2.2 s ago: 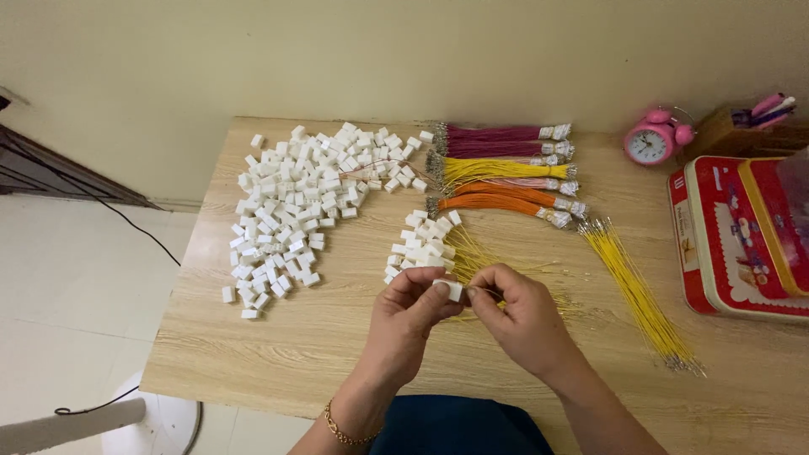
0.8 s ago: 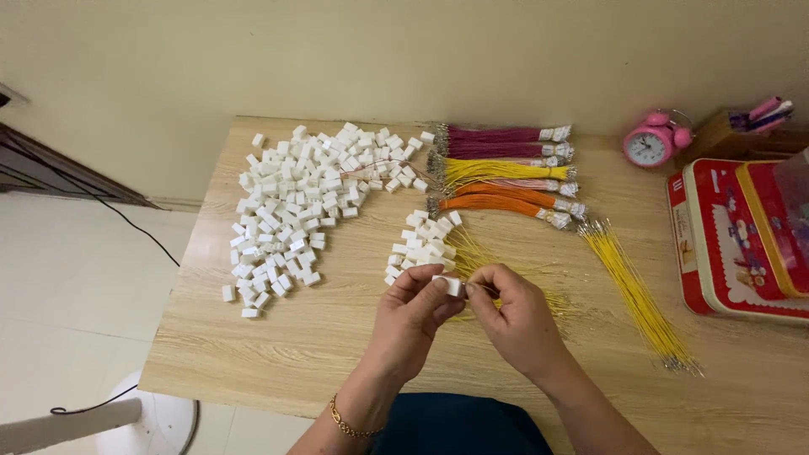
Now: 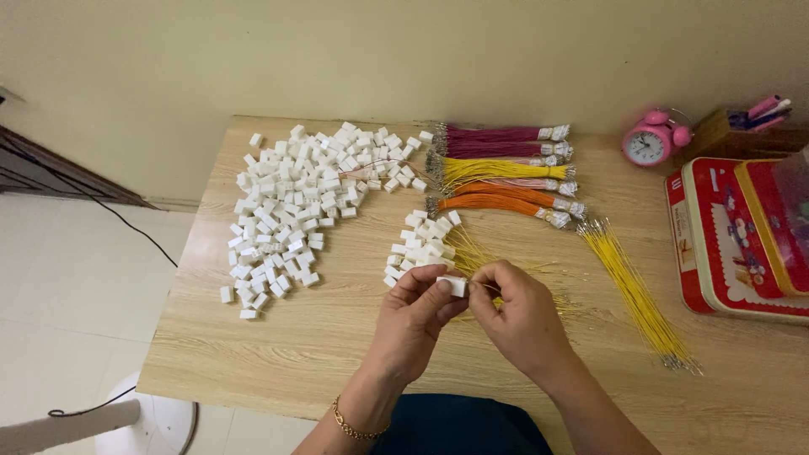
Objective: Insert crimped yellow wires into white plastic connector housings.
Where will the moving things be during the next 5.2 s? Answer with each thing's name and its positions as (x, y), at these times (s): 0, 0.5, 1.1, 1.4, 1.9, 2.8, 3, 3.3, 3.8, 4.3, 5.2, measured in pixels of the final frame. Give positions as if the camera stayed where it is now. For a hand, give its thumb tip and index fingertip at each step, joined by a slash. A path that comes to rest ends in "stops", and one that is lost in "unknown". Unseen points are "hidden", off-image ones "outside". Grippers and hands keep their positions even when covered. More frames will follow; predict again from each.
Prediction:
white plastic connector housing: (451, 286) (450, 290) (446, 287) (447, 290) (448, 291) (400, 292) hidden hidden hidden hidden hidden
white plastic connector housing: hidden hidden hidden hidden hidden hidden hidden hidden hidden (411, 267) (440, 286)
crimped yellow wire: hidden hidden hidden hidden hidden hidden hidden (618, 258) (579, 265) (505, 277) (487, 291)
left hand: (443, 286)/(443, 274) (444, 289)/(446, 279) (437, 286)/(440, 274) (439, 288)/(440, 277) (439, 290)/(439, 279) (405, 302)/(397, 287) (351, 290)/(348, 280) (326, 268)/(324, 251) (342, 260)/(345, 244) (413, 281)/(412, 258) (426, 286)/(437, 274)
right hand: (475, 296)/(477, 289) (472, 297)/(471, 297) (469, 296)/(465, 292) (468, 298)/(469, 296) (465, 297)/(467, 296) (610, 261)/(616, 266) (618, 272)/(623, 278) (626, 266)/(637, 280) (641, 255)/(644, 246) (494, 285)/(490, 276) (479, 298)/(480, 292)

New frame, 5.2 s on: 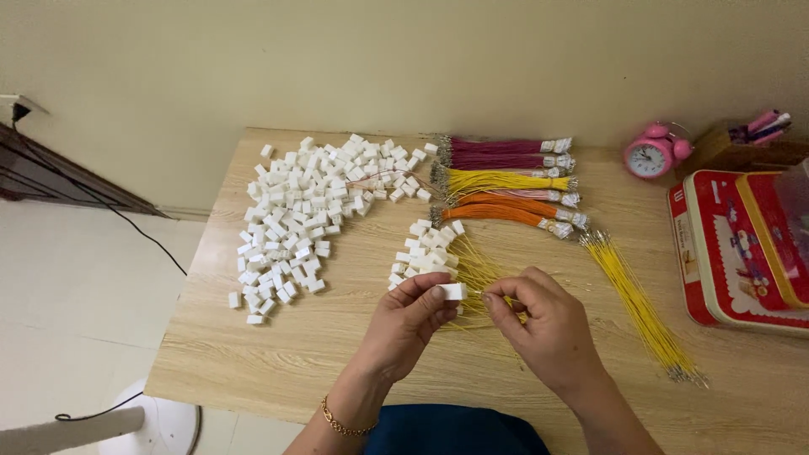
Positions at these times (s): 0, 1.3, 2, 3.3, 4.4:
crimped yellow wire: (498, 297) (499, 303) (485, 308) hidden hidden
left hand: (438, 292)/(449, 280) (446, 297)/(453, 286) (448, 304)/(453, 292) (327, 267)/(320, 253) (355, 269)/(346, 258)
right hand: (490, 304)/(491, 298) (490, 312)/(493, 311) (482, 310)/(485, 313) (618, 276)/(623, 285) (626, 268)/(631, 276)

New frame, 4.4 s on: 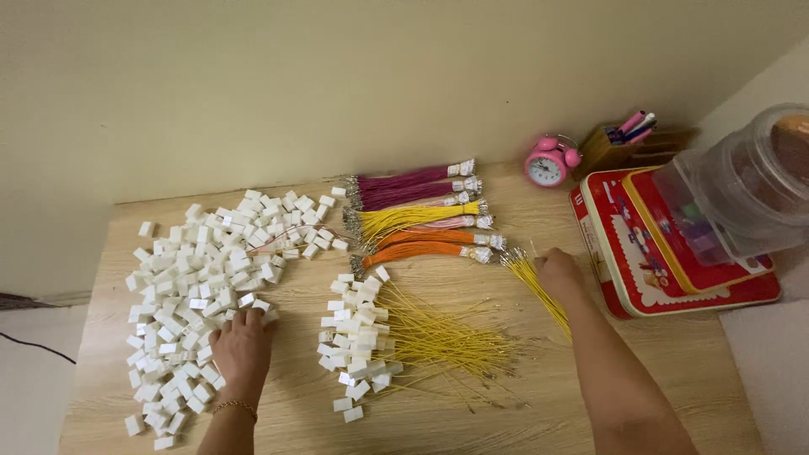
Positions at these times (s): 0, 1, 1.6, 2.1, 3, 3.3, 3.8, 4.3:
white plastic connector housing: hidden (336, 329) (344, 347) (340, 355) (343, 356) (349, 356) (349, 362) (357, 361)
crimped yellow wire: (536, 255) (412, 347) (407, 350) (399, 369) (384, 373) (385, 370) stops
left hand: (271, 324)/(259, 314) (320, 342)/(332, 304) (335, 358)/(345, 314) (326, 356)/(322, 340) (331, 354)/(334, 332) (333, 357)/(338, 330) (336, 361)/(339, 340) (341, 361)/(347, 338)
right hand: (538, 262)/(544, 267) (409, 359)/(402, 343) (398, 363)/(393, 351) (390, 381)/(383, 367) (381, 381)/(376, 372) (386, 376)/(384, 368) (381, 377)/(379, 358) (386, 375)/(389, 368)

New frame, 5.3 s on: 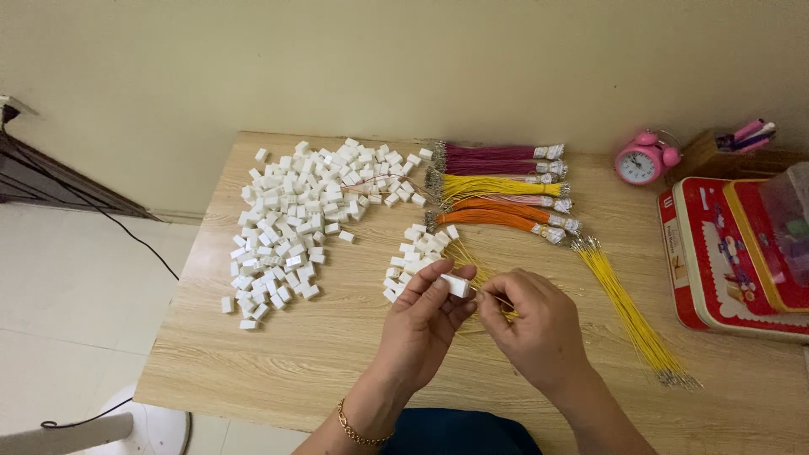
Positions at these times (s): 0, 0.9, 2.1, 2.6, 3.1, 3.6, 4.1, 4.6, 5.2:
white plastic connector housing: (346, 236) (346, 236) (346, 236) (373, 249) (410, 241) (412, 277) (414, 278) (423, 279) (428, 285)
crimped yellow wire: hidden hidden hidden (615, 278) (644, 234) (501, 287) (467, 294) (466, 291) (473, 294)
left hand: (441, 282)/(450, 265) (442, 288)/(450, 275) (356, 271)/(355, 252) (358, 269)/(352, 259) (421, 275)/(419, 247) (416, 273)/(426, 259) (414, 268)/(431, 260) (421, 275)/(432, 257) (426, 282)/(433, 269)
right hand: (484, 300)/(489, 297) (476, 301)/(476, 298) (603, 276)/(607, 275) (617, 278)/(622, 286) (637, 245)/(639, 233) (498, 294)/(496, 286) (468, 297)/(472, 296) (472, 294)/(474, 295) (467, 302)/(469, 290)

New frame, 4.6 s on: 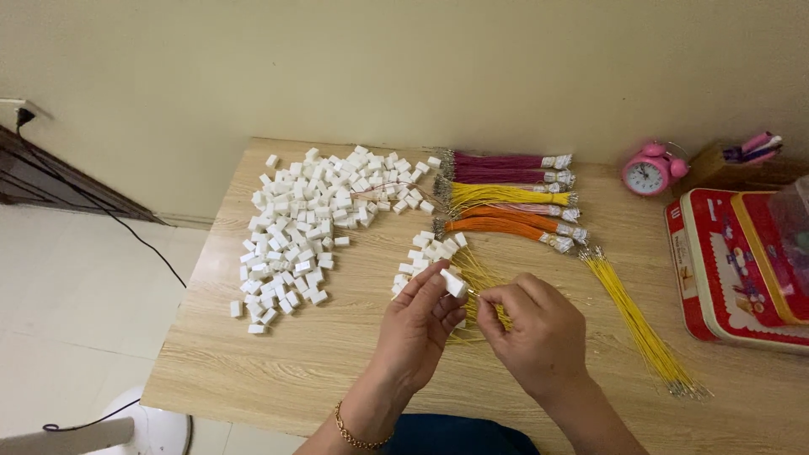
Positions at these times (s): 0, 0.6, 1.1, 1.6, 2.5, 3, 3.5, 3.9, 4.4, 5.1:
white plastic connector housing: (454, 283) (457, 289) (467, 295) (468, 293) hidden hidden hidden hidden hidden hidden
white plastic connector housing: (341, 241) (341, 241) (341, 241) (341, 241) (341, 241) (347, 250) (424, 245) (463, 275) (439, 290) (437, 292)
crimped yellow wire: hidden hidden hidden hidden hidden hidden (655, 260) (565, 261) (507, 301) (498, 304)
left hand: (438, 280)/(447, 263) (442, 288)/(449, 274) (450, 296)/(452, 285) (440, 298)/(445, 286) (375, 288)/(372, 279) (333, 267)/(329, 258) (402, 268)/(397, 243) (445, 274)/(455, 257) (436, 283)/(443, 266) (436, 287)/(438, 269)
right hand: (489, 301)/(491, 301) (483, 308)/(485, 296) (487, 307)/(488, 302) (476, 309)/(481, 309) (607, 293)/(607, 304) (627, 297)/(627, 299) (653, 264)/(654, 258) (561, 275)/(558, 263) (499, 311)/(497, 302) (495, 311)/(495, 302)

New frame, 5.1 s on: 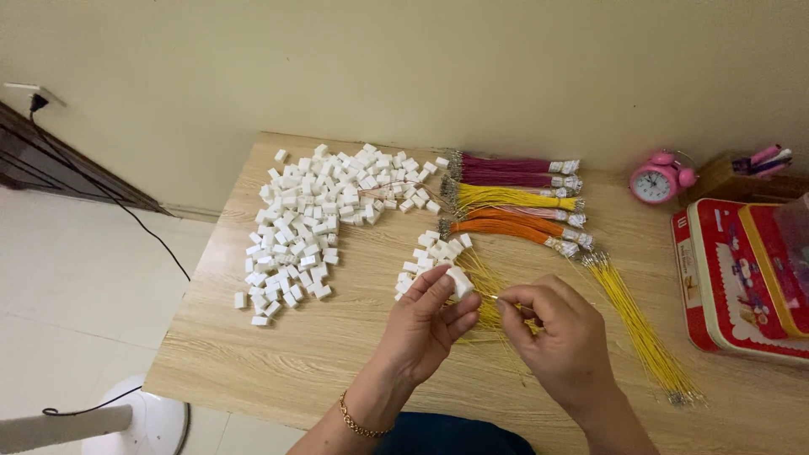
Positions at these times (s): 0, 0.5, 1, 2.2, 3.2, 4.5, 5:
white plastic connector housing: (459, 282) (470, 284) (482, 286) (503, 291) (546, 291) (384, 297) hidden
crimped yellow wire: (508, 302) (493, 301) (496, 300) (498, 305) (490, 312) hidden hidden
left hand: (445, 284)/(447, 267) (446, 283)/(459, 268) (451, 287)/(463, 272) (456, 297)/(461, 286) (451, 306)/(456, 293) (406, 312)/(399, 299) (326, 286)/(310, 269)
right hand: (504, 309)/(505, 300) (498, 305)/(500, 305) (501, 305)/(502, 301) (496, 310)/(500, 305) (493, 316)/(497, 317) (562, 282)/(568, 281) (573, 283)/(575, 276)

